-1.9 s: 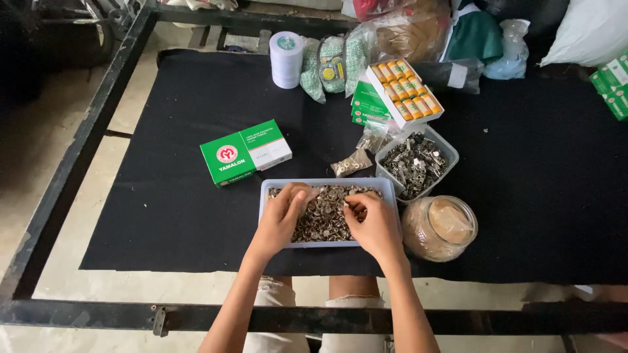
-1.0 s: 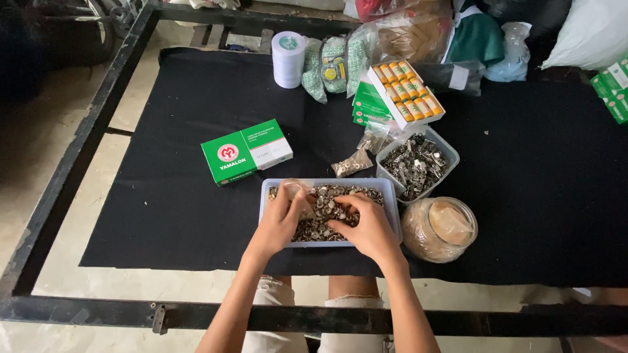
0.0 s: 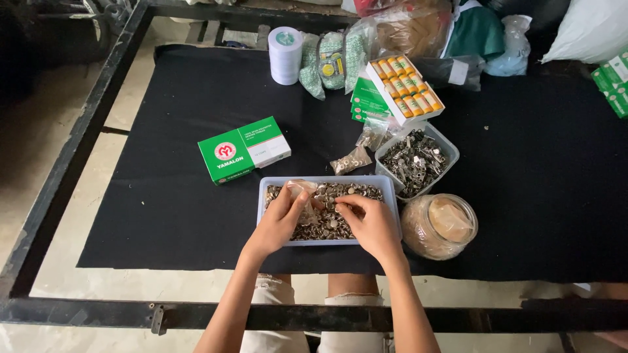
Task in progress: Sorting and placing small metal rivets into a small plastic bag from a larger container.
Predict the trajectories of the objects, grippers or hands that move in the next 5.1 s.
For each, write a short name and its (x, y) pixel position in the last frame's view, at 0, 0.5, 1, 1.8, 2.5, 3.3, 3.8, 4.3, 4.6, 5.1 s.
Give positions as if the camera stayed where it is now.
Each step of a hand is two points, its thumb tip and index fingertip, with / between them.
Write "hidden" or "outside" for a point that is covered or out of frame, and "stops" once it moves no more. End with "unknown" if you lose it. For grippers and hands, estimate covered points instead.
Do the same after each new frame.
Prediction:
small clear plastic bag: (303, 195) (304, 201) (305, 199) (305, 200) (309, 206) (304, 200) (311, 210) (306, 207) (295, 195) (299, 191)
left hand: (308, 191)/(313, 196) (318, 212)/(317, 194) (319, 231)/(318, 184) (312, 215)/(313, 185) (312, 202)/(325, 185) (313, 207)/(308, 189) (327, 213)/(331, 213) (323, 219)/(318, 194) (309, 199)/(305, 192) (309, 196)/(292, 182)
right hand: (339, 206)/(333, 201) (345, 201)/(338, 199) (347, 207)/(340, 193) (353, 203)/(348, 190) (350, 208)/(348, 191) (350, 202)/(350, 202) (329, 204)/(329, 201) (318, 213)/(316, 210) (349, 198)/(349, 193) (313, 222)/(347, 197)

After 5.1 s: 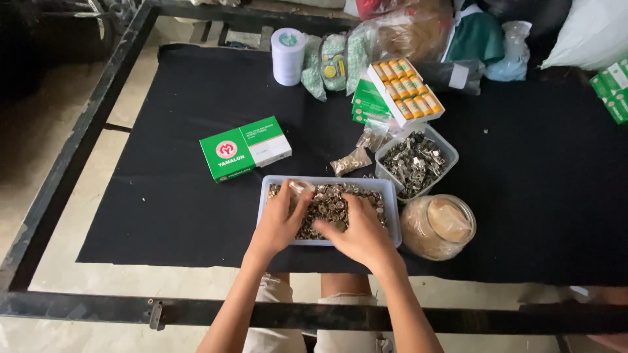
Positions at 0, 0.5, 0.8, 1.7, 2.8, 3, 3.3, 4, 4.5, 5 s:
small clear plastic bag: (299, 191) (293, 192) (296, 191) (294, 190) (301, 196) (299, 196) (301, 197) (302, 205) (302, 210) (305, 211)
left hand: (310, 196)/(292, 182) (312, 194)/(289, 184) (306, 192)/(297, 182) (299, 188)/(295, 180) (311, 200)/(309, 182) (305, 199)/(306, 182) (306, 198)/(309, 183) (315, 215)/(316, 191) (317, 214)/(322, 201) (323, 218)/(323, 206)
right hand: (313, 221)/(347, 197) (319, 219)/(342, 187) (347, 215)/(351, 199) (332, 223)/(329, 213) (318, 222)/(322, 214) (316, 230)/(321, 214) (326, 212)/(321, 207) (320, 217)/(319, 208) (316, 219)/(322, 213) (327, 210)/(328, 204)

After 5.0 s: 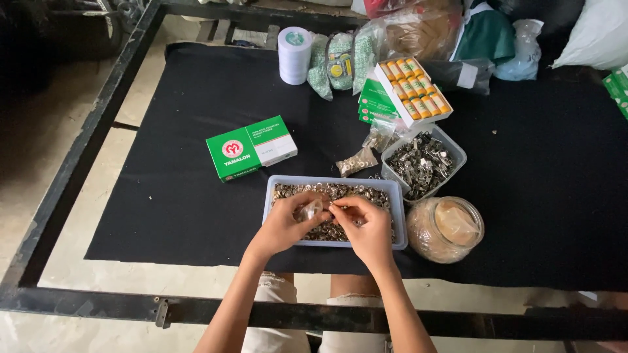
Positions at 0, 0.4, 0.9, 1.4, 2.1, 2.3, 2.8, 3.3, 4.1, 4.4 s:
small clear plastic bag: (310, 210) (311, 215) (301, 184) (311, 187) (315, 193) (316, 196) (316, 198) (306, 191) (315, 192) (317, 205)
left hand: (328, 217)/(328, 205) (329, 221)/(328, 197) (300, 189)/(303, 191) (304, 195)/(305, 187) (314, 199)/(316, 191) (315, 200)/(322, 195) (320, 202)/(323, 193) (307, 198)/(317, 198) (315, 201)/(321, 183) (331, 220)/(331, 191)
right hand: (332, 210)/(333, 203) (321, 223)/(320, 215) (352, 206)/(346, 201) (347, 211)/(344, 201) (335, 219)/(334, 198) (335, 216)/(331, 199) (341, 219)/(332, 197) (341, 212)/(338, 197) (349, 201)/(346, 193) (341, 207)/(344, 197)

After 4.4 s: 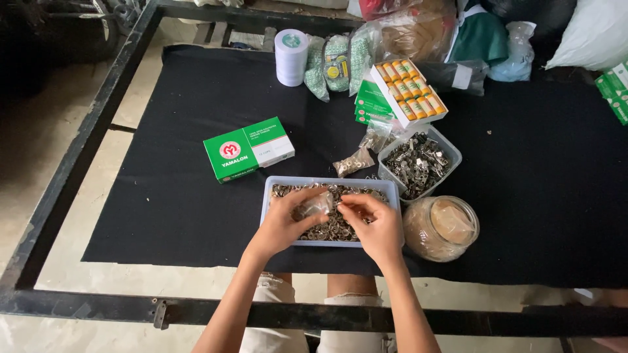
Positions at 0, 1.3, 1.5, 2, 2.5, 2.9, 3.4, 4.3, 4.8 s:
left hand: (328, 220)/(328, 191) (301, 192)/(312, 181) (301, 190)/(313, 181) (300, 190)/(317, 185) (322, 209)/(323, 188) (313, 200)/(328, 194) (313, 197)/(322, 187) (327, 214)/(329, 197) (319, 204)/(324, 189)
right hand: (338, 207)/(341, 197) (332, 212)/(332, 201) (334, 217)/(330, 199) (337, 213)/(331, 195) (340, 208)/(331, 197) (342, 208)/(344, 199) (343, 212)/(342, 207) (342, 208)/(345, 199) (337, 219)/(337, 213)

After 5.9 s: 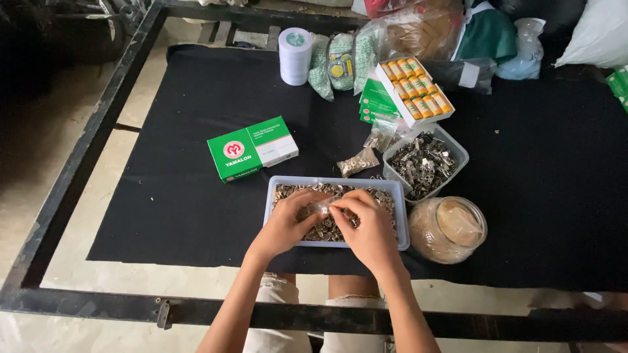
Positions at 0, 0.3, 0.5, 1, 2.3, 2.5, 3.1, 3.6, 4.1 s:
small clear plastic bag: (319, 207) (319, 204) (350, 195) (367, 195) (373, 189) (373, 189) (351, 201) (318, 207) (317, 197)
left hand: (326, 214)/(331, 197) (326, 212)/(331, 194) (334, 227)/(330, 193) (309, 201)/(317, 193) (318, 206)/(324, 200) (314, 205)/(322, 194) (334, 228)/(331, 191) (331, 223)/(321, 204) (325, 208)/(320, 200)
right hand: (334, 209)/(332, 206) (332, 210)/(327, 206) (368, 189)/(363, 185) (377, 191)/(375, 188) (342, 217)/(342, 209) (350, 212)/(352, 196) (353, 201)/(348, 195) (336, 204)/(328, 194) (343, 200)/(340, 194)

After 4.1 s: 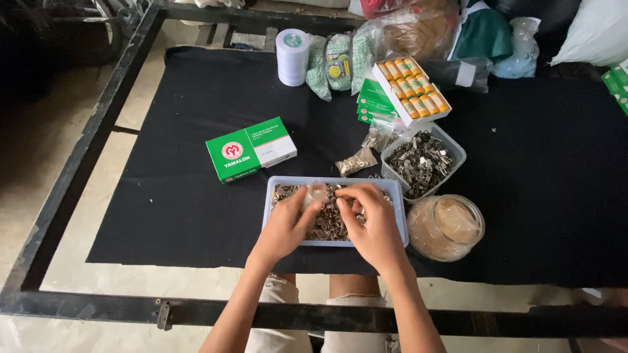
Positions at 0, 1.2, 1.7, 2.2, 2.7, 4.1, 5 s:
small clear plastic bag: (315, 197) (298, 187) (325, 172) (312, 182) (316, 190) stops
left hand: (323, 207)/(318, 200) (297, 185)/(310, 183) (340, 180)/(337, 177) (322, 196)/(319, 181) (329, 207)/(324, 183) (329, 207)/(325, 182) (333, 210)/(328, 182)
right hand: (341, 199)/(338, 193) (333, 207)/(330, 201) (338, 211)/(326, 198) (343, 207)/(332, 192) (342, 208)/(336, 194) (343, 208)/(336, 201) (349, 199)/(342, 191)

